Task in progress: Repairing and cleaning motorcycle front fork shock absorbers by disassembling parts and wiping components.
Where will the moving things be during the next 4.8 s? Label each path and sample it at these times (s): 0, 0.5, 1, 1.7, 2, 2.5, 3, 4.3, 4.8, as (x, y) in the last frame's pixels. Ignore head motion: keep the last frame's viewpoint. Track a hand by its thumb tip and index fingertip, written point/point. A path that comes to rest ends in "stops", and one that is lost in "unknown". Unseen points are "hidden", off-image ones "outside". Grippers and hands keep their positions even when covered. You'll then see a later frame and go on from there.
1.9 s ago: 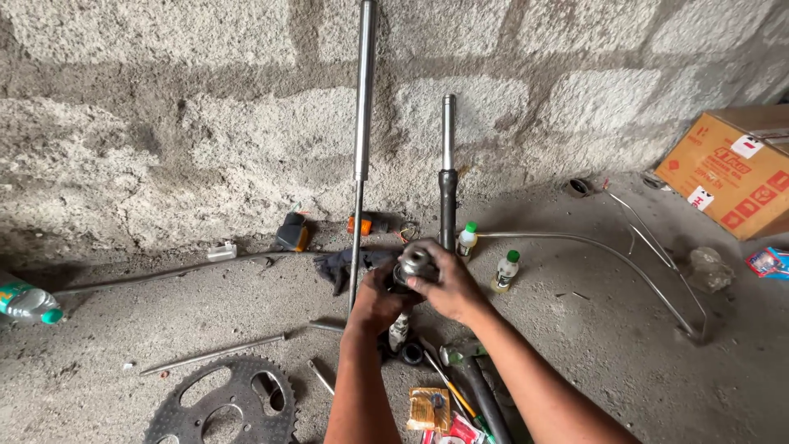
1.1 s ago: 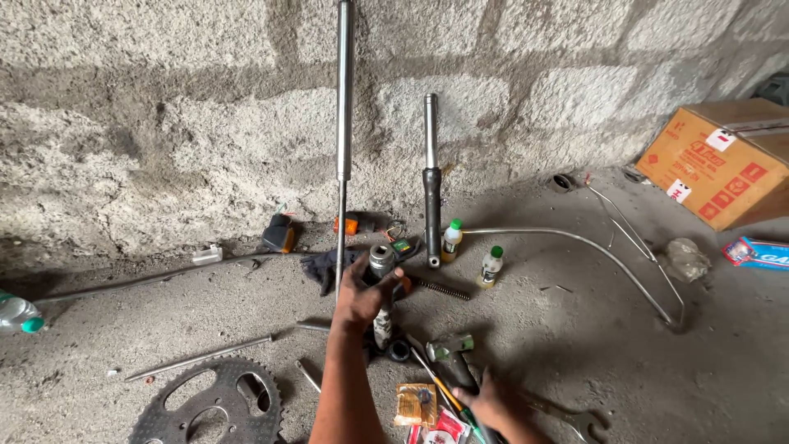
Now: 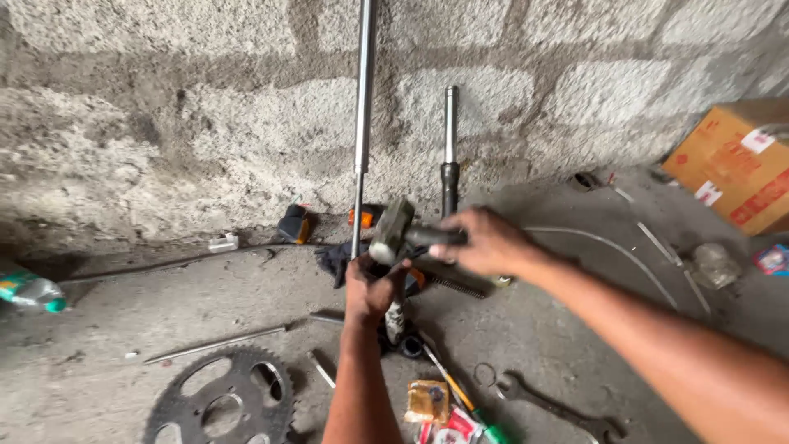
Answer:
small sledge hammer: (419, 234) (423, 229) (412, 235) (425, 213) (434, 231) (462, 172) (424, 223) (437, 186) (436, 177)
left hand: (406, 262)/(394, 254) (408, 264)/(402, 258) (425, 273)/(413, 248) (417, 261)/(400, 248) (417, 263)/(403, 245) (415, 263)/(397, 246) (413, 263)/(398, 248) (413, 260)/(404, 245) (414, 261)/(405, 248)
right hand: (431, 254)/(435, 232) (433, 247)/(437, 229) (424, 256)/(430, 240) (437, 234)/(438, 216) (447, 239)/(439, 225) (466, 195)/(466, 183) (437, 243)/(439, 229) (443, 211)/(438, 193) (442, 204)/(447, 192)

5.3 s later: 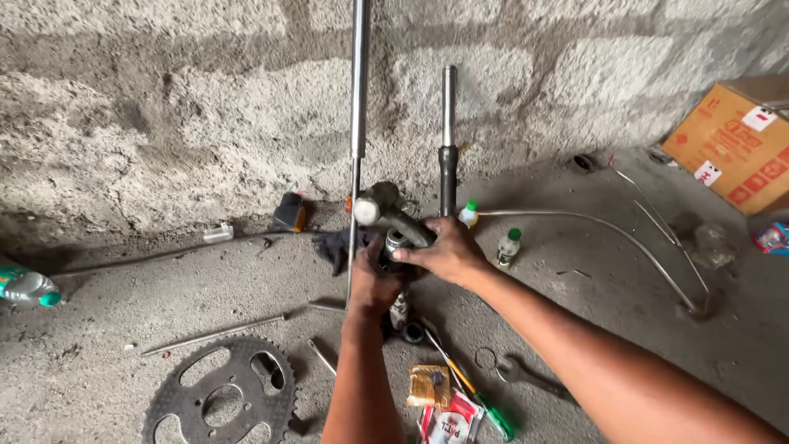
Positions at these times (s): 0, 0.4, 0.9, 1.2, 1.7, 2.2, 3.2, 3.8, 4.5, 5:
black fork outer tube: (398, 302) (400, 302) (403, 309) (410, 285) (402, 291) (395, 286) (399, 286) (399, 291) stops
steel socket: (396, 242) (404, 249) (419, 265) (470, 252) (566, 373) hidden hidden hidden hidden hidden
small sledge hammer: (399, 221) (413, 225) (422, 236) (503, 218) (576, 348) (557, 313) stops
wire retaining ring: (486, 359) (486, 359) (486, 359) (486, 359) (486, 359) (486, 359) hidden (400, 245) stops
left hand: (424, 269)/(397, 232) (427, 276)/(408, 245) (440, 286)/(428, 257) (437, 279)/(424, 255) (422, 272)/(412, 247) (414, 264)/(400, 243) (417, 264)/(406, 243) (420, 264)/(410, 240) stops
right hand: (396, 260)/(434, 225) (400, 267)/(419, 233) (418, 261)/(433, 219) (470, 247)/(482, 223) (556, 366)/(574, 351) (476, 361)/(483, 337) (443, 203)/(441, 207) (410, 251)/(412, 248) (407, 254)/(416, 243) (402, 258)/(414, 235)

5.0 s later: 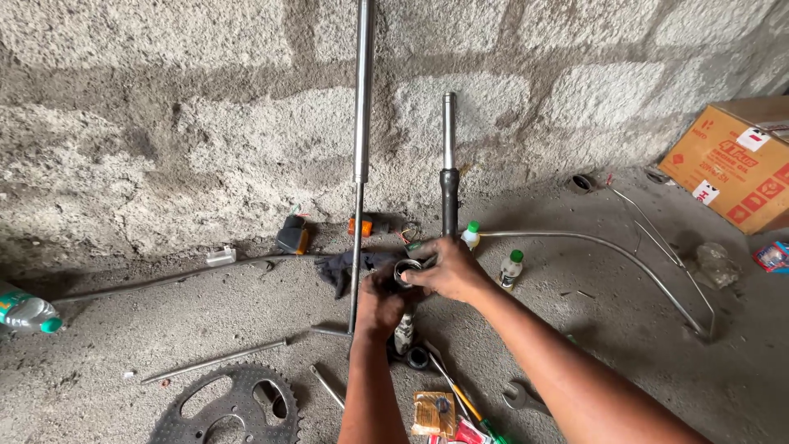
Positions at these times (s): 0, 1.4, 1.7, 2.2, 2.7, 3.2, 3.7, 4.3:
black fork outer tube: (404, 317) (408, 312) (409, 314) (411, 315) (408, 310) (407, 308) (409, 310) (418, 295)
steel socket: hidden hidden hidden hidden (575, 402) (575, 402) (593, 422) (643, 426)
left hand: (425, 291)/(416, 263) (383, 272)/(405, 269) (384, 271)/(405, 270) (387, 269)/(402, 273) (426, 274)/(413, 269) (439, 297)/(430, 275) (439, 297)/(427, 273) (435, 296)/(420, 266)
right hand: (407, 279)/(418, 255) (403, 291)/(401, 269) (404, 290)/(404, 273) (403, 293)/(404, 273) (528, 312)/(532, 308) (540, 376)/(555, 332) (583, 412)/(592, 401) (645, 426)/(650, 403)

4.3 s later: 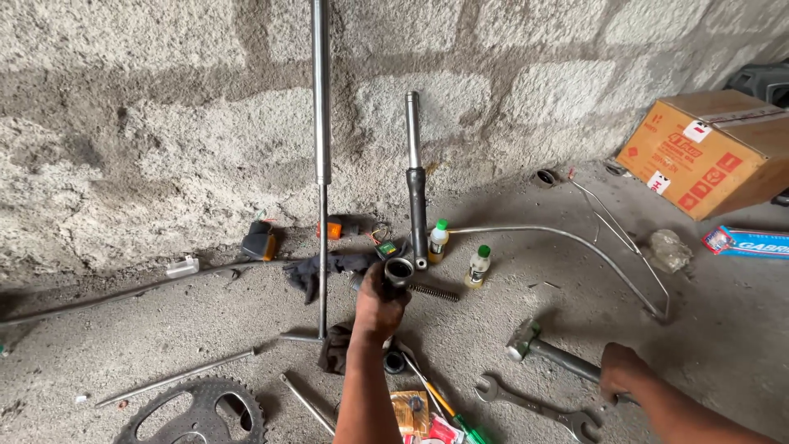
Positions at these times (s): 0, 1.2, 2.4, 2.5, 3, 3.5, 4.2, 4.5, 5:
black fork outer tube: (394, 294) (402, 292) (380, 320) (381, 320) (382, 317) (384, 320) (384, 322) (373, 323) (377, 317)
steel socket: (608, 401) (405, 264) (478, 313) stops
black rubber dust seal: (393, 361) (393, 361) (393, 361) (393, 361) (408, 373) (390, 256) (384, 271) (366, 274) (362, 277)
left hand: (411, 293)/(394, 265) (423, 290)/(388, 274) (404, 299)/(379, 278) (406, 297)/(385, 279) (408, 298)/(392, 278) (415, 298)/(398, 274) (391, 296)/(393, 266) (371, 277)/(381, 273) (341, 278)/(372, 271)
right hand: (610, 401)/(614, 380) (401, 271)/(399, 250) (445, 356)/(447, 336) (428, 361)/(430, 338) (425, 380)/(414, 363) (400, 268)/(399, 247) (386, 285)/(388, 266) (376, 281)/(370, 265) (377, 271)/(366, 271)

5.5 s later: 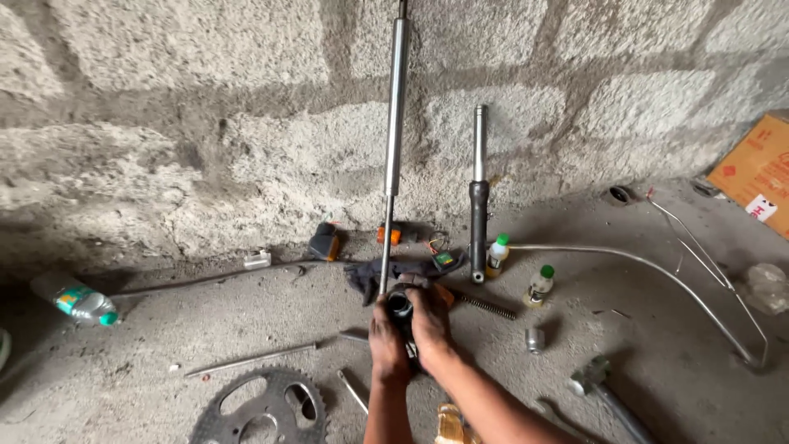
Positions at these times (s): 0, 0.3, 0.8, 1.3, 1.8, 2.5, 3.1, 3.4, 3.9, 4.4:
black fork outer tube: (404, 327) (422, 323) (433, 325) (438, 333) (432, 336) (434, 336) (447, 255) (540, 179) (573, 39) (533, 144)
black rubber dust seal: (398, 301) (415, 281) (431, 282) (440, 296) (430, 298) (433, 305) (420, 254) (458, 198) (483, 110) (513, 164)
dark brown rag: (379, 358) (379, 358) (379, 358) (379, 358) (379, 358) (379, 358) (379, 358) (379, 358) (404, 355) (394, 342)
left hand: (397, 310)/(392, 295) (394, 267)/(405, 270) (414, 276)/(422, 274) (415, 284)/(423, 290) (409, 291)/(417, 288) (410, 290)/(412, 292) (376, 233)/(407, 233) (388, 283)/(391, 279) (456, 354)/(453, 351) (440, 354)/(441, 355)
right hand: (417, 287)/(408, 279) (428, 287)/(417, 272) (428, 298)/(440, 281) (547, 118)/(496, 125) (459, 215)/(444, 214) (432, 249)/(427, 250) (490, 229)/(474, 233) (547, 158)/(531, 164) outside/(568, 24) (525, 108)/(527, 119)

